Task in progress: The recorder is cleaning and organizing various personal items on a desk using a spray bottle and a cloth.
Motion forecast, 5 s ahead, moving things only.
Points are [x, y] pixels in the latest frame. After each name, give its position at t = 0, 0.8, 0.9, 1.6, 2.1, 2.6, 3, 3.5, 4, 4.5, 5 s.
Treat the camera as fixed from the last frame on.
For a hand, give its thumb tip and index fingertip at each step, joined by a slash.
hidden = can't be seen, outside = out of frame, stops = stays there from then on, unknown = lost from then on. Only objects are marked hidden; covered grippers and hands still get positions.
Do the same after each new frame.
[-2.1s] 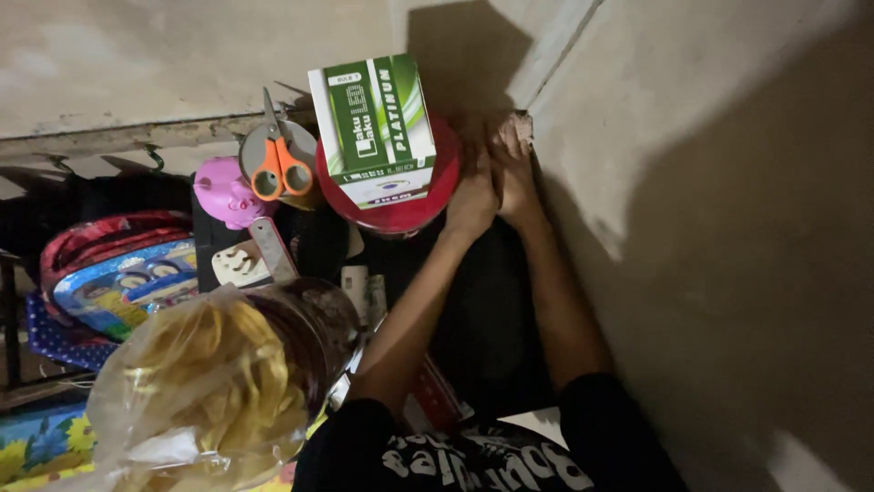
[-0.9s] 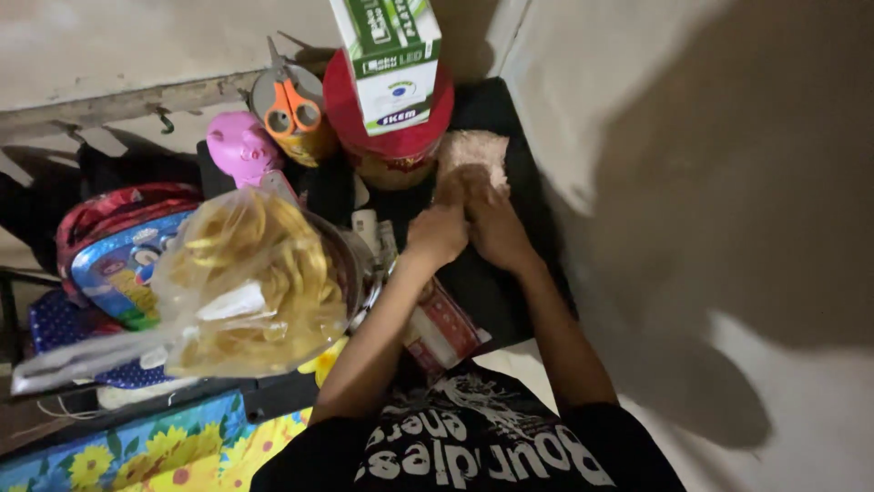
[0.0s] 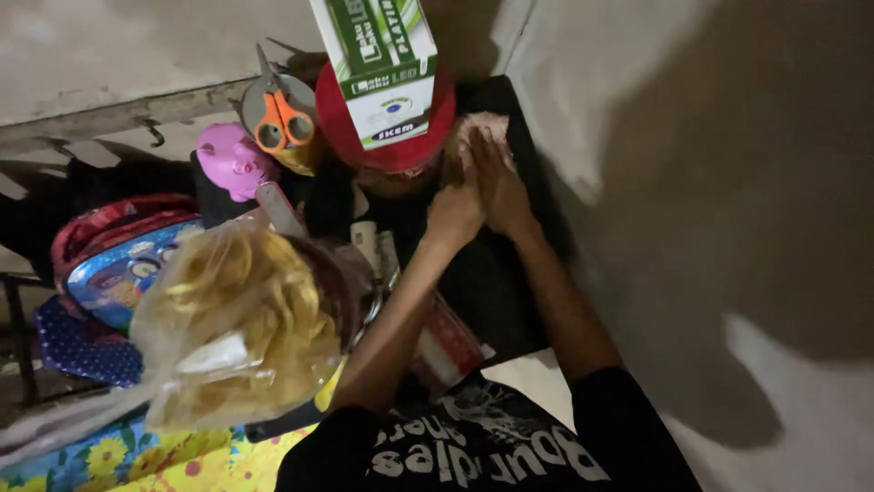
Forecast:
peach fluffy cloth: [478, 142] [484, 63] [484, 68] [488, 176] [425, 230] stops
red Khong Guan biscuit tin: [388, 139] [388, 139] [388, 139] [388, 139] [388, 139] [380, 129] [433, 109] [463, 94] [467, 86] [476, 88] [507, 86]
green and white LED bulb box: [378, 66] [378, 66] [378, 66] [378, 66] [378, 66] [378, 69] [441, 49] [482, 30] [489, 22] [498, 14] [545, 6]
left hand: [475, 194]/[459, 145] [484, 146]/[467, 112] [484, 142]/[468, 108] [490, 217]/[488, 180] [410, 209]/[359, 172] [404, 200]/[334, 168] [436, 189]/[383, 141] [471, 182]/[417, 127] [445, 159]/[394, 107] [457, 163]/[414, 104] [480, 159]/[440, 94]
right hand: [471, 178]/[464, 142] [473, 114]/[474, 89] [478, 117]/[480, 87] [485, 206]/[488, 166] [440, 242]/[447, 235] [420, 180]/[437, 139] [459, 168]/[476, 121] [487, 155]/[506, 112] [452, 146]/[495, 89] [471, 143]/[525, 91] [498, 145]/[546, 95]

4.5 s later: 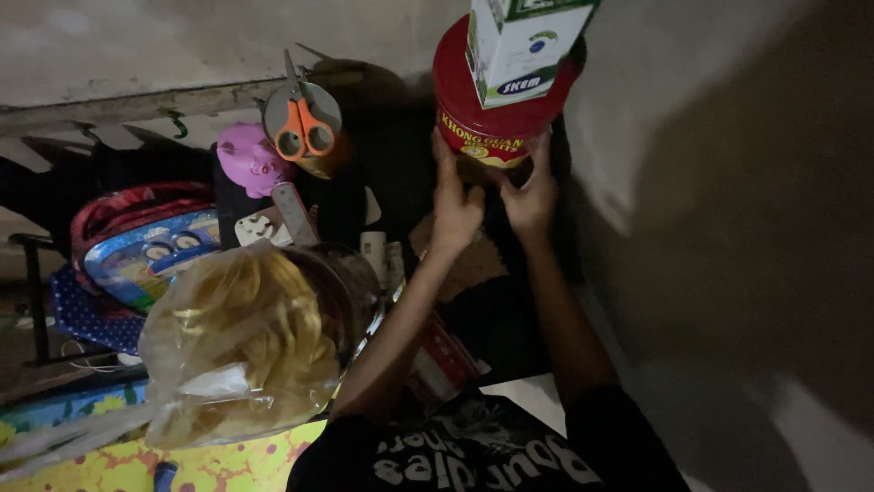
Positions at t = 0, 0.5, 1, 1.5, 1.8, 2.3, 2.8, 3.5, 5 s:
peach fluffy cloth: [467, 260] [467, 260] [467, 260] [459, 262] [446, 275] [424, 304] [422, 323] stops
red Khong Guan biscuit tin: [497, 112] [531, 111] [527, 107] [480, 146] stops
green and white LED bulb box: [527, 48] [576, 43] [571, 45] [539, 91] stops
small white spray bottle: [374, 254] [374, 254] [374, 254] [374, 254] [374, 254] hidden hidden hidden [420, 260]
left hand: [473, 187]/[435, 127] [497, 185]/[462, 119] [497, 175]/[454, 120] [459, 257]/[426, 202] [435, 291]/[409, 242] [404, 335]/[398, 300] [338, 321]/[257, 332] [350, 305]/[229, 308] [409, 305]/[368, 278]
right hand: [488, 168]/[547, 121] [515, 170]/[568, 126] [508, 169]/[563, 127] [440, 266]/[439, 234] [450, 269]/[441, 229] [454, 272]/[443, 252] [385, 243]/[386, 223] [383, 226]/[384, 211] [454, 278]/[459, 251]

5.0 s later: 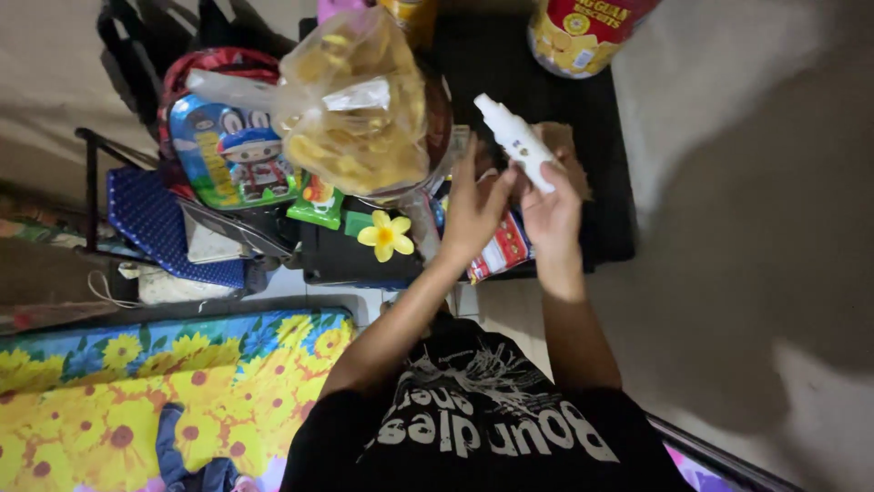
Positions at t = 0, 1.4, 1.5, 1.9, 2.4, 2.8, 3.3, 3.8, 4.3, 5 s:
small white spray bottle: [518, 142] [546, 134] [549, 132] [551, 136] [552, 129] [555, 133] [550, 141] [554, 145] [554, 141] [485, 124]
left hand: [508, 174]/[474, 138] [521, 162]/[511, 135] [523, 164]/[509, 134] [524, 161]/[513, 132] [519, 159]/[509, 132] [514, 165]/[503, 133] [510, 167]/[499, 136] [508, 170]/[496, 138] [512, 166]/[501, 134] [501, 152]/[479, 115]
right hand: [546, 169]/[552, 147] [532, 136]/[548, 89] [536, 130]/[552, 84] [534, 128]/[556, 85] [530, 122]/[560, 72] [538, 125]/[565, 80] [531, 133]/[559, 89] [535, 133]/[564, 97] [534, 130]/[566, 92] [543, 170]/[543, 141]

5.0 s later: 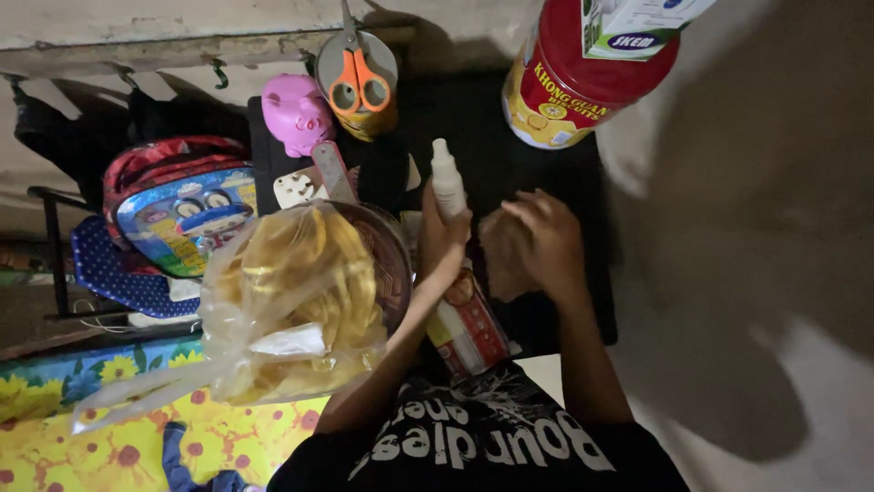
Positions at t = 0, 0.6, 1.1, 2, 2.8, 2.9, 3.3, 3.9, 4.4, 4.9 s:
peach fluffy cloth: [515, 256] [492, 184] [466, 130] [440, 148] [519, 217] [533, 224] [582, 255] [531, 270] [487, 302] [487, 302]
small white spray bottle: [448, 184] [438, 179] [431, 184] [422, 192] [463, 214] [463, 217] [457, 233] [467, 245] [397, 308] [298, 311]
brown wafer tub: [374, 265] [374, 265] [374, 265] [374, 265] [374, 265] [374, 265] [374, 265] [374, 265] [374, 265] [324, 273]
clear plastic bag of chips: [292, 306] [292, 306] [292, 306] [292, 306] [292, 306] [292, 306] [292, 306] [292, 306] [292, 306] [265, 258]
left hand: [467, 212]/[441, 173] [461, 207]/[425, 165] [453, 209]/[410, 168] [445, 216]/[408, 181] [480, 244]/[453, 204] [479, 251]/[449, 207] [479, 263]/[458, 226] [481, 282]/[462, 237] [417, 312]/[400, 295] [331, 304]/[246, 280]
right hand: [512, 226]/[508, 199] [465, 182]/[469, 137] [444, 167]/[444, 122] [428, 187]/[414, 150] [484, 214]/[486, 182] [505, 217]/[511, 183] [547, 237]/[561, 201] [500, 267]/[496, 226] [455, 247]/[459, 202] [362, 279]/[392, 201]

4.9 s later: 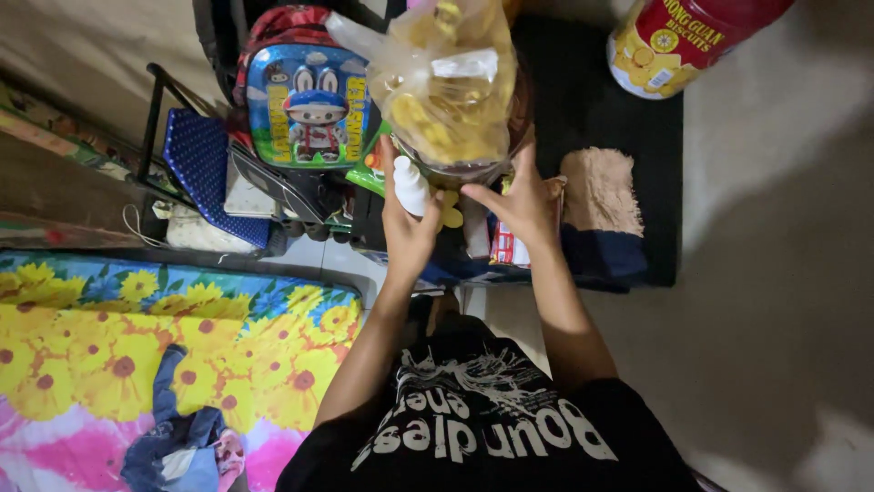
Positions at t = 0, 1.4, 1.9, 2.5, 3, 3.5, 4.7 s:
small white spray bottle: [410, 187] [546, 109] [550, 106] [533, 122] [529, 108] [527, 106] [506, 134]
brown wafer tub: [464, 139] [606, 89] [617, 87] [590, 102] [578, 74] [577, 64] [558, 71]
clear plastic bag of chips: [444, 82] [621, 23] [635, 17] [605, 46] [596, 12] [589, 5] [595, 13]
left hand: [439, 193]/[379, 138] [560, 137]/[525, 53] [565, 134]/[539, 53] [550, 147]/[522, 83] [551, 132]/[516, 74] [550, 130]/[519, 75] [532, 148]/[510, 108]
right hand: [462, 189]/[514, 120] [578, 139]/[660, 90] [582, 138]/[668, 83] [561, 152]/[638, 104] [549, 120]/[625, 86] [540, 116]/[620, 78] [579, 138]/[587, 124]

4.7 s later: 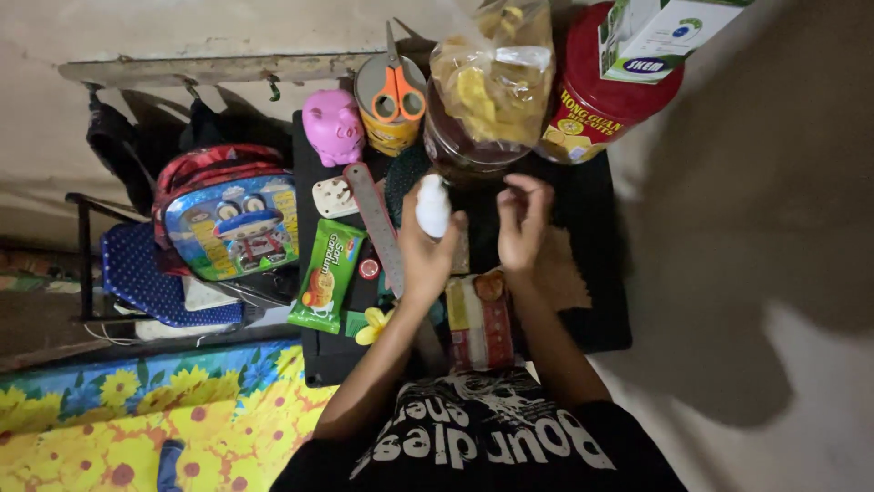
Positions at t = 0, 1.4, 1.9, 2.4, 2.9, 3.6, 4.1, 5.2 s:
peach fluffy cloth: [552, 269] [572, 264] [601, 290] [550, 277] [564, 249] [553, 248] [561, 259] [570, 223]
small white spray bottle: [433, 206] [491, 263] [462, 251] [446, 254] [438, 252] [448, 251] [451, 249] [457, 239]
dark blue fabric band: [549, 335] [549, 335] [549, 335] [549, 335] [549, 335] [532, 267] [527, 245] [531, 221]
left hand: [461, 216]/[432, 182] [515, 276]/[501, 250] [482, 259]/[469, 236] [469, 261]/[454, 240] [460, 258]/[447, 240] [469, 258]/[456, 238] [474, 256]/[460, 235] [478, 244]/[464, 224]
right hand: [506, 193]/[511, 179] [537, 262]/[544, 237] [558, 280]/[573, 253] [509, 281]/[511, 255] [588, 243]/[589, 240] [545, 272]/[555, 245] [517, 270]/[525, 238] [536, 251]/[532, 216]

